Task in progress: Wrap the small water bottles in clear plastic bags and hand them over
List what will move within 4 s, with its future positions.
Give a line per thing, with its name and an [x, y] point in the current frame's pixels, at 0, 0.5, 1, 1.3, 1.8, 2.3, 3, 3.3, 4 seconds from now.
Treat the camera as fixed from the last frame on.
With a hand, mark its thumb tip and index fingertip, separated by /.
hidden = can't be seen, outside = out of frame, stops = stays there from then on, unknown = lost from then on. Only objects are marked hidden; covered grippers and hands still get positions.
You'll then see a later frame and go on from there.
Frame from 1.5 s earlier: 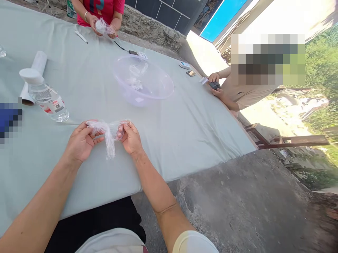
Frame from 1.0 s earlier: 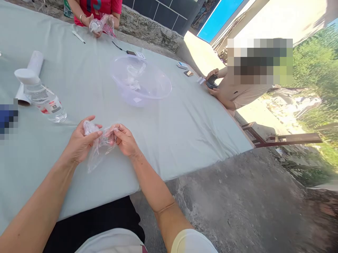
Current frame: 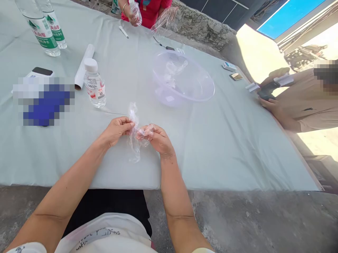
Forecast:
clear plastic wrap sheet: [135, 132] [135, 128] [140, 123] [149, 117] [150, 140] [132, 145] [125, 142] [119, 148] [116, 151]
left hand: [138, 124]/[134, 125] [132, 117]/[129, 120] [121, 115]/[119, 117] [122, 115]/[117, 117] [136, 128]/[132, 126] [117, 128]/[113, 128] [95, 136]/[93, 137] [101, 137]/[98, 134] [126, 134]/[134, 134]
right hand: [149, 131]/[146, 135] [156, 126]/[155, 129] [174, 122]/[174, 125] [202, 118]/[186, 122] [155, 126]/[144, 123] [145, 127]/[144, 121] [164, 123]/[163, 120] [129, 135]/[125, 134] unknown

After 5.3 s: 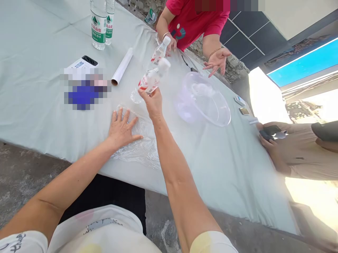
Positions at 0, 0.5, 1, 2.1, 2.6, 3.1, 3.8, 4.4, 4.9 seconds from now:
small red-labelled water bottle: [150, 81] [170, 152] hidden [185, 131] [165, 136] [163, 135] [168, 136] stops
left hand: [143, 136]/[136, 118] [143, 136]/[137, 116] [143, 134]/[137, 114] [142, 135]/[136, 114] [142, 135]/[136, 114] [143, 132]/[134, 113] [169, 108]/[167, 105] [167, 114]/[167, 112] [161, 106]/[162, 104]
right hand: [140, 86]/[144, 84] [178, 150]/[153, 145] unknown

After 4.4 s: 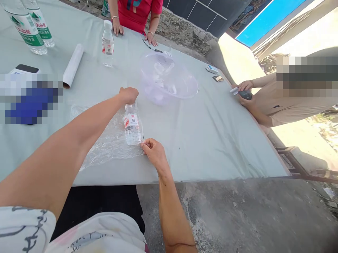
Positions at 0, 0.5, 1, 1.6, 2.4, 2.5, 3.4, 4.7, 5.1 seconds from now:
clear plastic wrap sheet: [110, 139] [103, 137] [90, 138] [92, 142] [88, 139] [90, 138] [87, 140] [133, 118] [122, 120]
small red-labelled water bottle: [132, 126] [132, 126] [100, 129] [103, 128] [89, 131] [94, 131] [86, 129] [138, 116] [131, 116]
left hand: [134, 104]/[135, 103] [121, 98]/[121, 96] [90, 97]/[93, 93] [104, 125]/[96, 133] [76, 120]/[79, 118] [82, 119]/[84, 120] [69, 107]/[73, 111] [117, 98]/[120, 107] [121, 108]/[116, 107]
right hand: [142, 145]/[142, 147] [140, 147]/[137, 148] [115, 154]/[112, 158] [98, 160]/[96, 162] [98, 144]/[105, 130] [96, 144]/[101, 130] [83, 148]/[86, 132] [164, 113]/[159, 111] [162, 111]/[153, 115]

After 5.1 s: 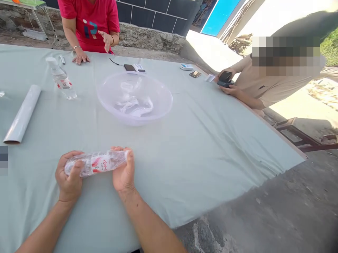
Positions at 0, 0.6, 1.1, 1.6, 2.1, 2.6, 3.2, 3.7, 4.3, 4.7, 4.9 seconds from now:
clear plastic wrap sheet: [95, 163] [98, 164] [79, 135] [46, 101] [48, 102] [45, 100] stops
small red-labelled water bottle: [98, 163] [101, 163] [80, 134] [45, 98] [48, 99] stops
small red-labelled water bottle: [62, 79] [62, 79] [62, 79] hidden hidden hidden hidden [72, 89] [69, 114] stops
left hand: [82, 159]/[78, 157] [88, 160]/[86, 156] [86, 157]/[77, 146] [95, 157]/[88, 143] [98, 161]/[95, 147] [103, 161]/[105, 153] [103, 161]/[105, 154] [104, 160]/[106, 155] stops
right hand: [132, 149]/[125, 153] [122, 149]/[121, 152] [80, 118]/[88, 122] [31, 87]/[44, 88] [35, 88]/[47, 87] [29, 91]/[49, 86] [64, 82]/[77, 70] [64, 88]/[69, 79] [69, 90]/[79, 95] unknown

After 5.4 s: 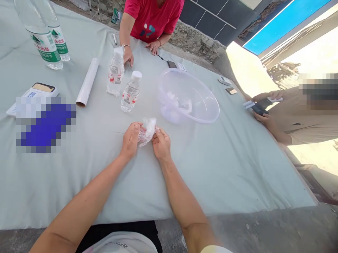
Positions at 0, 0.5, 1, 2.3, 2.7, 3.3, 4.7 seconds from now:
clear plastic wrap sheet: [147, 131] [150, 132] [141, 158] [146, 141] [135, 139] [135, 144] [128, 146]
left hand: [140, 126]/[143, 124] [135, 130]/[134, 132] [153, 142]/[149, 147] [121, 122]/[120, 125] [103, 121]/[103, 122] [159, 133]/[163, 137] [126, 156]/[115, 129]
right hand: [157, 128]/[153, 125] [167, 131]/[169, 131] [167, 133]/[167, 127] [162, 133]/[164, 136] [164, 136]/[166, 136] [161, 137]/[161, 138] unknown

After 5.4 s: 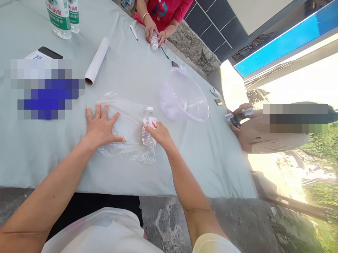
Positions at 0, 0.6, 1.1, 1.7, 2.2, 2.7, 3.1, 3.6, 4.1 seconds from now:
small red-labelled water bottle: [149, 127] [147, 127] [147, 127] [162, 125] [145, 130] stops
clear plastic wrap sheet: [127, 132] [127, 130] [128, 131] [126, 134] [125, 132] [123, 131] [123, 137] [123, 133] [120, 136]
left hand: [126, 139]/[118, 113] [123, 124]/[113, 110] [122, 122]/[116, 109] [122, 134]/[113, 111] [123, 134]/[113, 111] [117, 118]/[110, 104] [129, 107]/[129, 99] [152, 111]/[153, 110] [147, 102]/[148, 102]
right hand: [145, 125]/[152, 129] [158, 123]/[154, 127] [143, 116]/[152, 107] [161, 116]/[165, 104] [143, 120]/[149, 111] [153, 137]/[154, 140] [156, 135]/[155, 134] [152, 146]/[156, 139] [155, 146]/[153, 142]

